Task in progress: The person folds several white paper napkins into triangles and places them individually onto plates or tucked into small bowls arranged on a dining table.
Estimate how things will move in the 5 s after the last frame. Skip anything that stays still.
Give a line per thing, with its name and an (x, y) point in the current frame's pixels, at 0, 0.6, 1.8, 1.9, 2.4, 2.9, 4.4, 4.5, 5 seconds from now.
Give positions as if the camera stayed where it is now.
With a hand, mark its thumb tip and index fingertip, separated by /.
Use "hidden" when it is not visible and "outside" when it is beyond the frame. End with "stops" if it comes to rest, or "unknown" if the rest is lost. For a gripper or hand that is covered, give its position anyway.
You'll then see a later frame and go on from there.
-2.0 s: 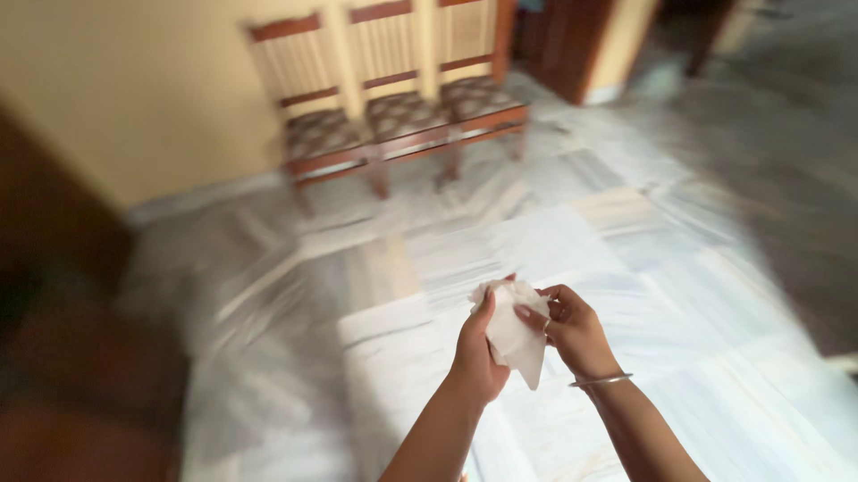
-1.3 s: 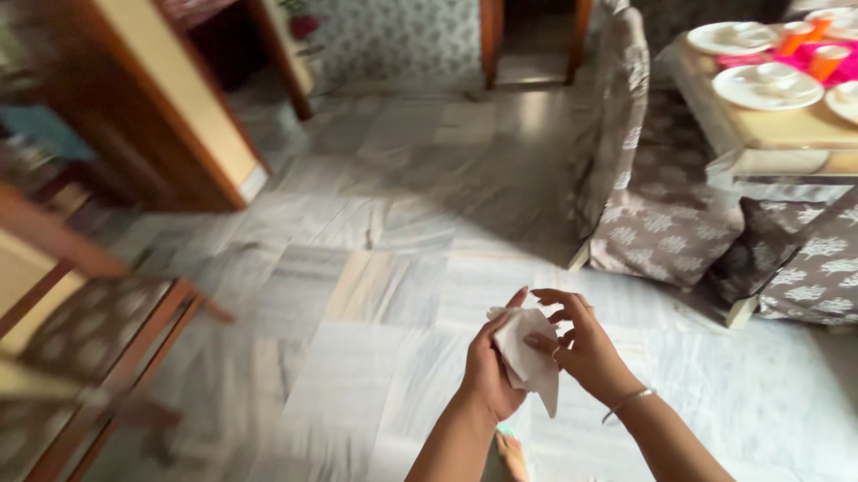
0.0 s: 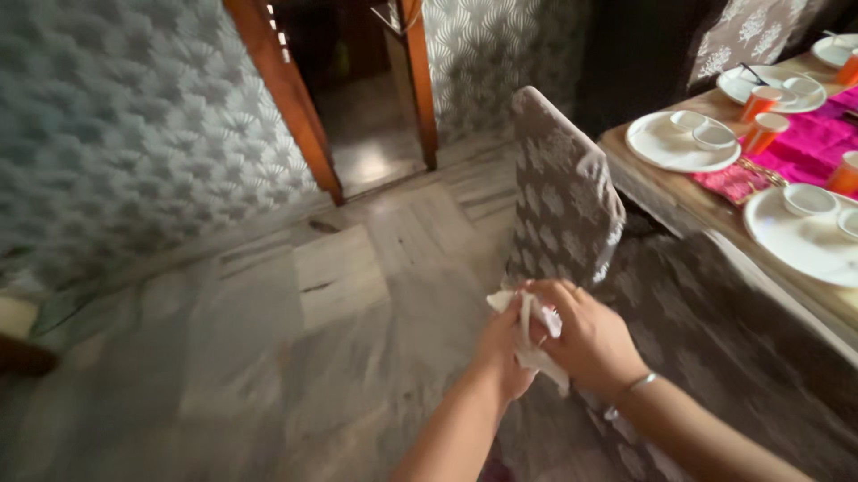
bunch of white paper napkins: (534, 335) (450, 133) (600, 9) (616, 11) (683, 10) (751, 50) hidden hidden hidden
white paper napkin: hidden hidden (613, 16) (625, 18) (676, 9) (743, 46) (850, 146) (845, 150) (832, 163)
left hand: (513, 299)/(535, 293) (440, 119)/(459, 120) (609, 7)/(617, 5) (621, 10)/(633, 8) (694, 2)/(694, 14) (771, 42)/(764, 55) (818, 156)/(829, 159) (817, 165)/(816, 168) (804, 178)/(808, 183)
right hand: (532, 329)/(530, 288) (454, 110)/(460, 113) (634, 20)/(625, 28) (643, 24)/(638, 36) (699, 14)/(688, 35) (726, 65)/(737, 76) outside (852, 169)/outside (820, 175)/(846, 176)

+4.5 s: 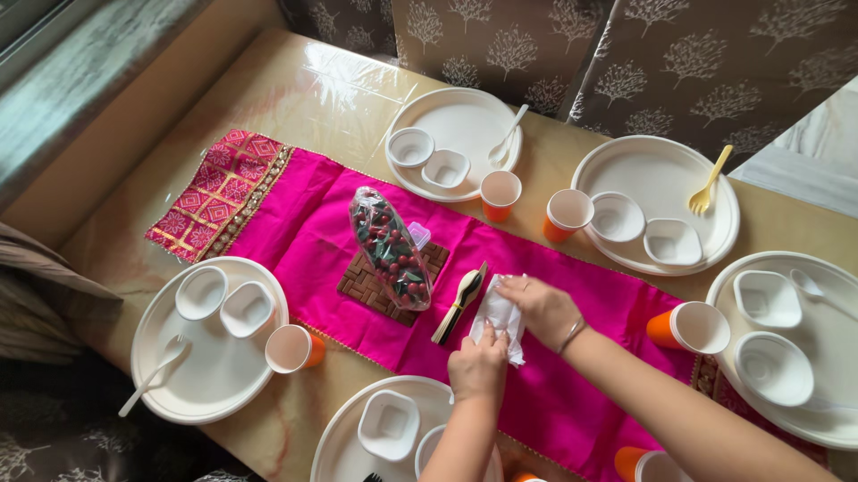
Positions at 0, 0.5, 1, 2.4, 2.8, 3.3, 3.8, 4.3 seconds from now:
bunch of white paper napkins: hidden hidden (512, 343) (529, 396) (491, 401) (440, 356) (472, 353) (439, 362)
white paper napkin: (499, 319) (506, 325) hidden (537, 383) (537, 383) (537, 383) hidden hidden
white paper napkin: hidden hidden hidden (607, 463) (613, 374) (514, 321) (505, 324) (518, 324)
left hand: (499, 338)/(497, 338) (508, 344)/(491, 335) (484, 306)/(508, 292) (509, 374)/(515, 341) (480, 381)/(477, 360) (470, 333)/(455, 346) (487, 360)/(474, 355) (459, 353)/(452, 358)
right hand: (516, 301)/(499, 285) (535, 332)/(516, 303) (567, 308)/(549, 300) (603, 413)/(598, 398) (642, 365)/(635, 338) (526, 299)/(516, 289) (510, 310)/(512, 276) (512, 396)/(527, 381)

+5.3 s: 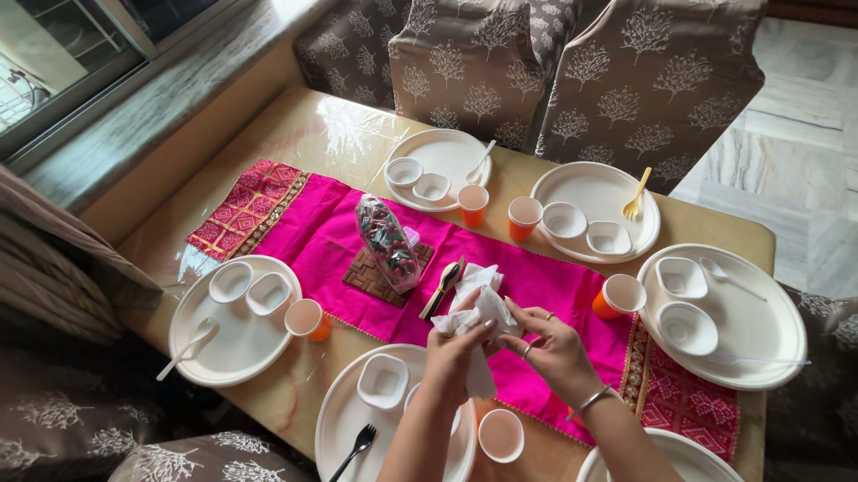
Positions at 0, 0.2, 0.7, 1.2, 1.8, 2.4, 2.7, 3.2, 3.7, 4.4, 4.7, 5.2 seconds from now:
bunch of white paper napkins: (463, 328) (459, 332) (460, 338) (488, 334) (468, 323) (460, 324) (473, 340) (476, 335) (464, 347) (392, 339) (387, 337) (425, 326)
white paper napkin: (479, 284) (479, 284) (479, 284) (479, 284) (479, 284) (479, 284) (479, 284) (479, 284) (479, 284) (474, 296) (469, 299) (488, 278)
white paper napkin: (493, 312) (498, 318) (518, 322) (528, 366) (515, 335) (513, 332) (525, 348) (516, 350) (518, 326) (425, 300) (420, 298) (464, 305)
left hand: (489, 323)/(478, 289) (491, 334)/(481, 292) (493, 343)/(491, 305) (531, 357)/(508, 340) (491, 311)/(496, 324) (494, 318)/(484, 302) (507, 353)/(504, 331) (512, 342)/(512, 326) (497, 354)/(496, 348) (417, 324)/(414, 334) (411, 320)/(409, 326) (446, 320)/(444, 314)
right hand: (504, 343)/(506, 300) (518, 326)/(510, 306) (539, 324)/(526, 311) (530, 348)/(529, 346) (526, 318)/(518, 321) (539, 333)/(529, 314) (557, 319)/(546, 305) (550, 313)/(529, 309) (523, 317)/(520, 300) (470, 282)/(493, 263) (468, 301)/(488, 276) (483, 288)/(476, 283)

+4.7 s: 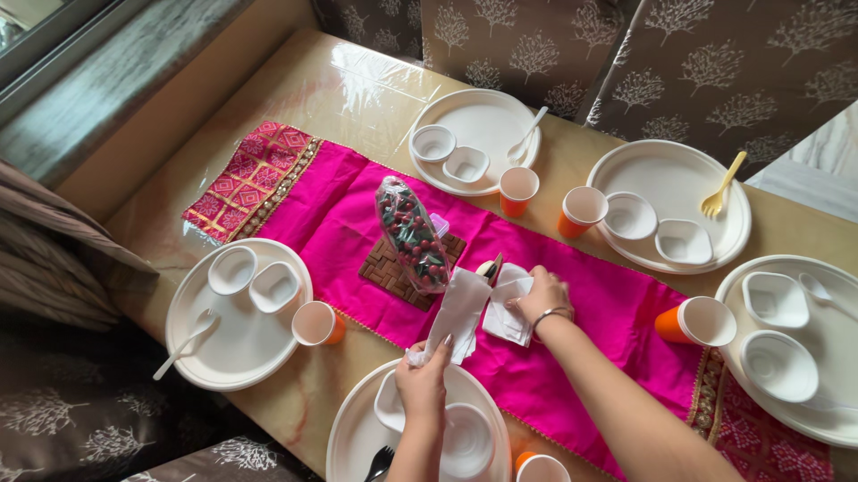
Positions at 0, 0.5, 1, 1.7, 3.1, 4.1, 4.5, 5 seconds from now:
bunch of white paper napkins: (417, 356) (461, 344) (468, 342) (451, 370) (494, 347) outside outside outside
white paper napkin: (509, 304) (547, 301) (534, 289) hidden hidden hidden hidden hidden
white paper napkin: (459, 315) (511, 328) (515, 318) (512, 309) hidden (518, 314) stops
white paper napkin: hidden hidden hidden hidden (552, 356) outside outside outside
left hand: (446, 338)/(443, 343) (487, 339)/(485, 331) (500, 330)/(498, 328) (490, 335)/(493, 336) (526, 321)/(532, 308) outside outside outside
right hand: (508, 306)/(533, 278) (538, 311)/(527, 300) (529, 298)/(541, 290) (518, 301)/(542, 278) (596, 350)/(569, 315) outside outside outside

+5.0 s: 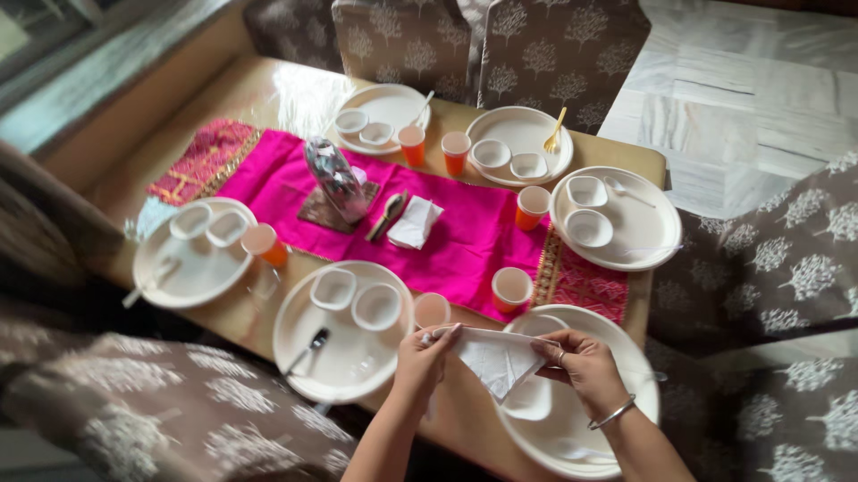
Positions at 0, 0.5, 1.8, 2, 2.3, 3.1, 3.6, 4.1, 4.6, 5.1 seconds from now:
bunch of white paper napkins: (428, 339) (498, 368) (544, 318) (560, 288) (550, 276) (528, 315) (531, 322) (548, 313) (564, 316) (515, 308)
white paper napkin: (499, 359) (536, 360) (608, 334) (606, 298) (579, 301) (585, 303) (589, 300) stops
left hand: (454, 329)/(461, 332) (530, 354)/(520, 368) (572, 316)/(562, 314) (581, 281)/(575, 276) (573, 266)/(569, 262) (512, 281)/(510, 272) (508, 289)/(507, 276) (536, 293)/(525, 266) (554, 276)/(556, 253) (475, 268)/(495, 280)
right hand: (541, 342)/(534, 342) (587, 344)/(576, 343) (635, 324)/(627, 320) (634, 295)/(631, 290) (604, 299)/(607, 295) (610, 302)/(617, 296) (590, 324)/(574, 301) (607, 280)/(592, 276) (559, 288)/(555, 278) (539, 312)/(531, 308)

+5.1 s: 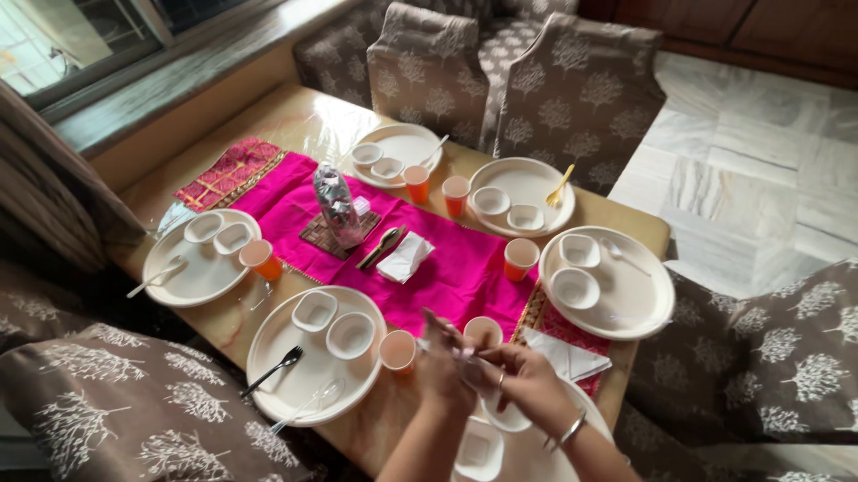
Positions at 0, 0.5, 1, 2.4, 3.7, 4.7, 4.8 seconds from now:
bunch of white paper napkins: (463, 356) (301, 260) (328, 243) (365, 279) (382, 285) (386, 282) (394, 285)
white paper napkin: (405, 257) (404, 254) (409, 253) (422, 293) (409, 269) (413, 281) (429, 291)
left hand: (425, 310)/(445, 325) (313, 243)/(319, 235) (339, 229)/(343, 231) (394, 295)/(398, 290) (406, 282)/(408, 287) (410, 281)/(412, 290) (423, 288)/(427, 294)
right hand: (488, 364)/(483, 359) (418, 249)/(433, 254) (421, 248)/(426, 252) (450, 284)/(446, 277) (452, 284)/(432, 256) (444, 282)/(439, 267) (439, 261)/(436, 262)

